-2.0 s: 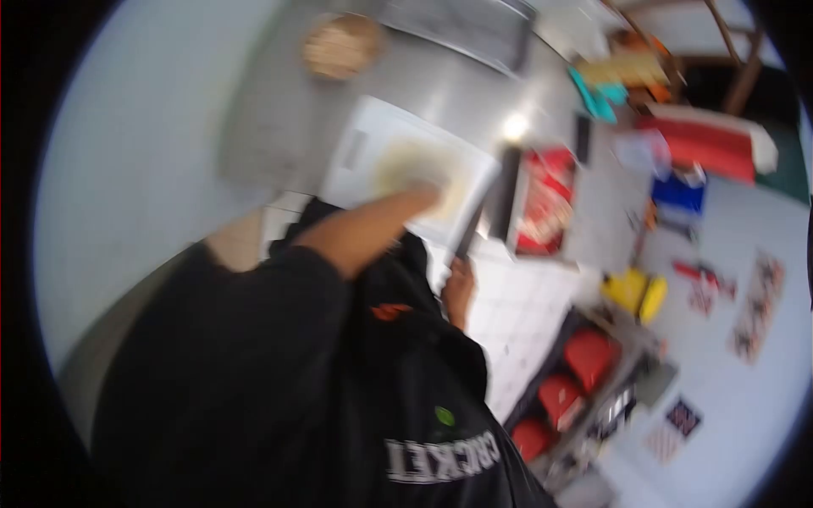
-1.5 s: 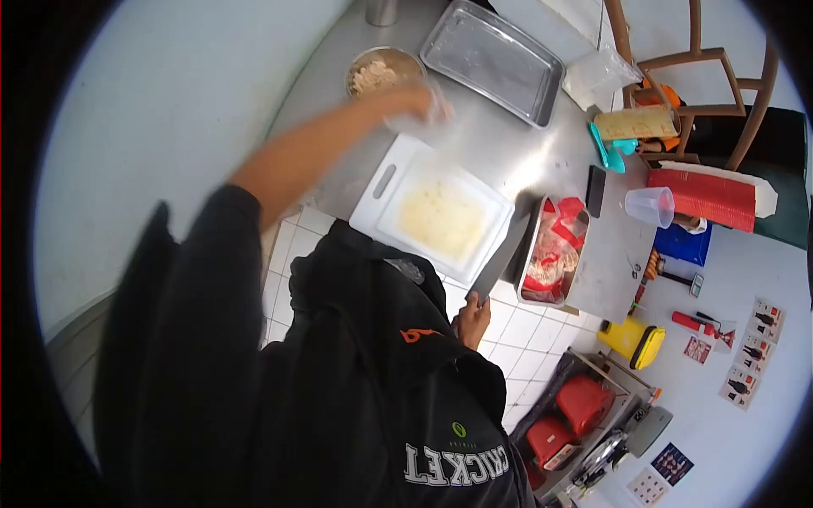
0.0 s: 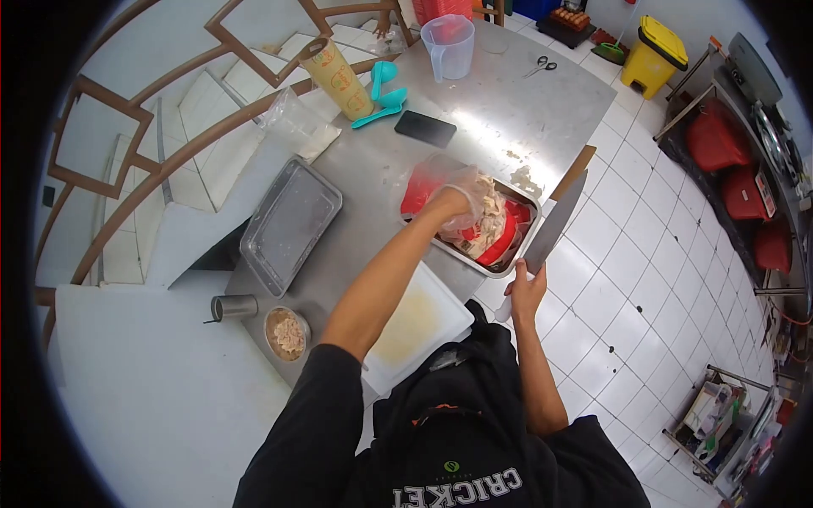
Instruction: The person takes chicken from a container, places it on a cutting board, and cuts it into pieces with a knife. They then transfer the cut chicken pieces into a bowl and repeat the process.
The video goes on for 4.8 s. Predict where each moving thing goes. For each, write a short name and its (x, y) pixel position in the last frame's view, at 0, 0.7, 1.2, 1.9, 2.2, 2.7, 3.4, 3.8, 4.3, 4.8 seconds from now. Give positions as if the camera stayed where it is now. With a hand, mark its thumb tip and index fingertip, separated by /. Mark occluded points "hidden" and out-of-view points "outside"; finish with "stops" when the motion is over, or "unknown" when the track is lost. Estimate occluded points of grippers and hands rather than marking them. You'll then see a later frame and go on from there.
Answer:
long kitchen knife: (549, 232) (461, 263) (403, 311) (408, 287) (411, 314) (376, 293) (412, 303) (412, 318) (388, 320) (421, 313)
raw chicken piece: (484, 194) (407, 300) (393, 326) (407, 304) (406, 319) (405, 312) (403, 320) (398, 327) (406, 321) (389, 336)
left hand: (480, 198)/(481, 180) (413, 293)/(417, 304) (391, 333)/(392, 332) (403, 305)/(406, 307) (404, 324)/(399, 320) (409, 323)/(406, 317) (399, 320)/(399, 315) (396, 336)/(398, 337) (410, 344)/(409, 338) (392, 336)/(399, 338)
right hand: (523, 259)/(527, 257) (470, 306)/(473, 302) (434, 330)/(438, 324) (436, 325)/(443, 325) (442, 338)/(448, 334) (406, 321)/(412, 314) (440, 333)/(447, 329) (439, 336)/(446, 330) (421, 333)/(419, 327) (453, 336)/(460, 332)

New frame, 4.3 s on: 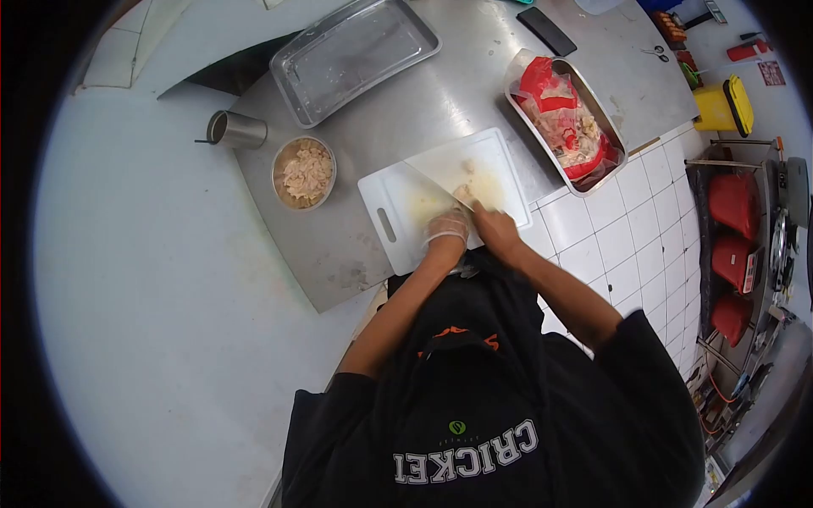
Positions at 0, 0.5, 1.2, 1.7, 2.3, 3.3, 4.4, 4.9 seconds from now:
long kitchen knife: (446, 192) (488, 197) (474, 196) (470, 195) (436, 187) (483, 183) (461, 181) (502, 176)
raw chicken piece: (462, 199) (448, 209) (451, 201) (439, 209) (436, 208) (452, 197) (458, 188) (470, 177)
left hand: (459, 226)/(457, 220) (457, 210)/(456, 215) (457, 196)/(462, 202) (434, 215)/(430, 216) (437, 216)/(434, 218) (427, 212)/(425, 216) (438, 215)/(436, 202) (468, 198)/(458, 156)
right hand: (479, 218)/(479, 211) (515, 234)/(522, 232) (500, 225)/(507, 222) (499, 230)/(506, 227) (463, 216)/(470, 212) (507, 221)/(514, 220) (492, 215)/(500, 212) (523, 213)/(527, 214)

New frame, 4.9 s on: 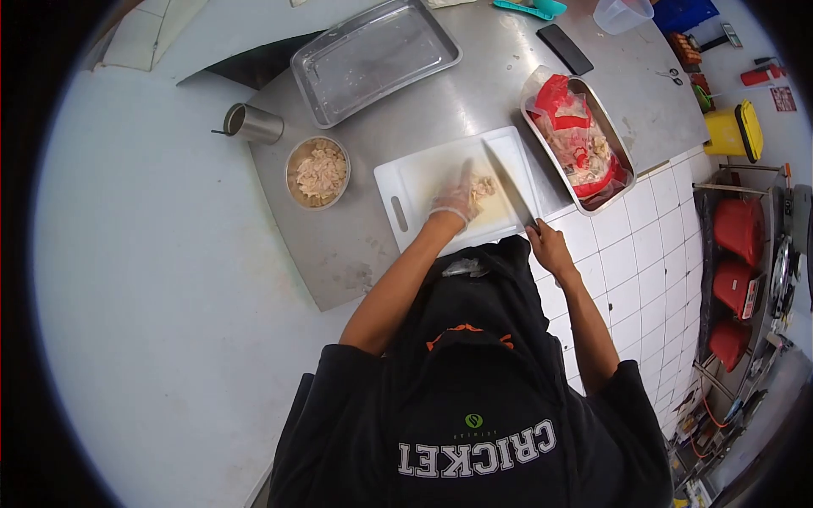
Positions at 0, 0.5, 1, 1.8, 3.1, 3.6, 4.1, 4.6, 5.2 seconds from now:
long kitchen knife: (512, 190) (529, 203) (540, 193) (583, 214) (483, 193) (521, 183) (502, 196) (454, 148) (477, 207)
raw chicken piece: (481, 189) (453, 192) hidden hidden hidden hidden hidden hidden hidden
raw chicken piece: hidden hidden hidden hidden (456, 208) (486, 185) (469, 192) (469, 200) (464, 200)
left hand: (478, 209)/(471, 167) (456, 200)/(459, 196) (439, 183)/(431, 158) (483, 158)/(480, 138) (447, 215)/(442, 221) (493, 169)/(487, 168) (458, 200)/(456, 205) (465, 211)/(458, 210) (452, 212)/(449, 213)
right hand: (530, 228)/(534, 229) (536, 236)/(536, 236) (541, 228)/(542, 229) (570, 251)/(567, 256) (516, 224)/(522, 222) (533, 226)/(537, 229) (521, 235)/(527, 234) (480, 188)/(485, 185) (503, 242)/(510, 238)

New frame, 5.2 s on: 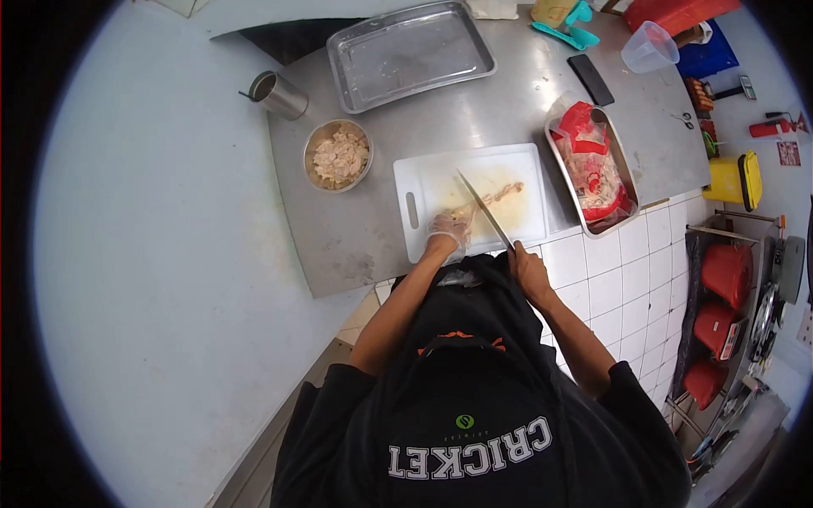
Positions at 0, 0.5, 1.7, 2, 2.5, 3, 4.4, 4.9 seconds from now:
long kitchen knife: (489, 215) (467, 188) (501, 225) (479, 157) (500, 222) (480, 233) (492, 216) (483, 223)
raw chicken piece: (475, 207) (472, 214) (479, 211) (479, 212) (468, 217) (460, 221) (469, 211) (460, 227)
left hand: (461, 217)/(458, 218) (464, 220)/(457, 216) (481, 243)/(473, 244) (480, 234)/(473, 236) (449, 241)/(450, 238) (447, 232)/(441, 230) (466, 214)/(463, 218) (445, 242)/(445, 240)
right hand: (510, 252)/(517, 250) (487, 221)/(494, 217) (515, 267)/(521, 268) (487, 201)/(494, 203) (517, 264)/(525, 263) (509, 270)/(516, 268) (512, 252)/(519, 251) (504, 264)/(510, 263)

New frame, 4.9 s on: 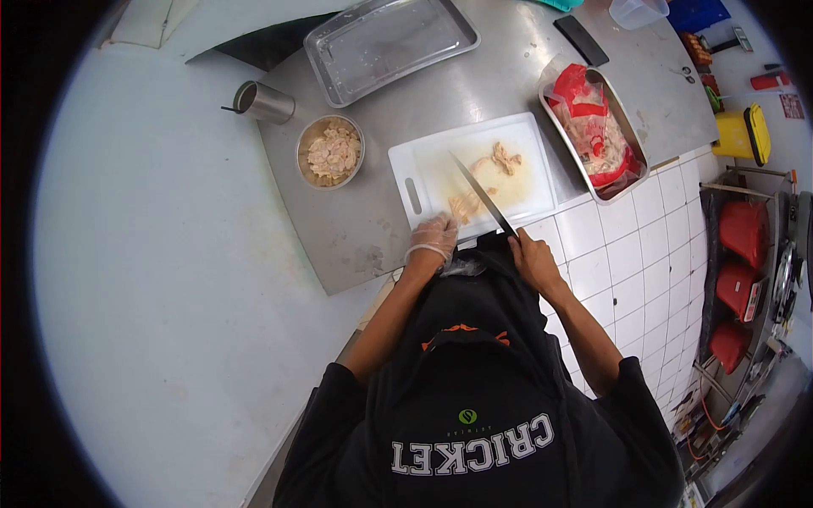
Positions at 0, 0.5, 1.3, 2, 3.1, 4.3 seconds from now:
long kitchen knife: (486, 201) (446, 172) (474, 169) (516, 197) (550, 196) (538, 192)
raw chicken piece: (464, 207) (463, 211) (473, 201) (461, 177) (476, 174) (312, 157)
left hand: (450, 224)/(450, 222) (452, 239)/(458, 218) (450, 226)/(447, 219) (453, 210)/(461, 155) (486, 188)/(491, 175) (292, 137)/(306, 138)
right hand: (513, 241)/(519, 238) (469, 212)/(476, 211) (493, 208)/(498, 199) (526, 230)/(526, 224) (543, 243)/(546, 239) (530, 228)/(530, 227)

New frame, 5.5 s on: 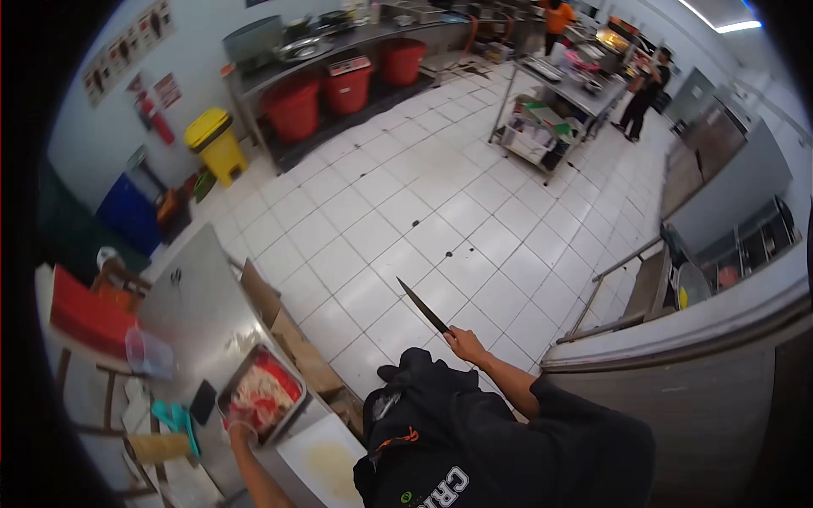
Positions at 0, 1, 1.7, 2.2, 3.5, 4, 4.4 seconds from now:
long kitchen knife: (426, 309) (416, 315) (421, 302) (410, 308) (420, 342) (442, 338) (386, 338)
stringy raw chicken clump: hidden hidden hidden hidden (219, 393) (244, 394) (211, 383)
left hand: (256, 417)/(252, 411) (278, 378)/(277, 376) (270, 361)/(270, 360) (249, 392)/(251, 391) (195, 385)/(195, 381) (232, 394)/(223, 391) (225, 397)/(215, 392)
right hand: (444, 333)/(449, 333) (429, 335)/(433, 335) (432, 326)/(436, 326) (423, 332)/(429, 332) (438, 364)/(447, 364) (458, 356)/(466, 354) (407, 355)/(416, 352)

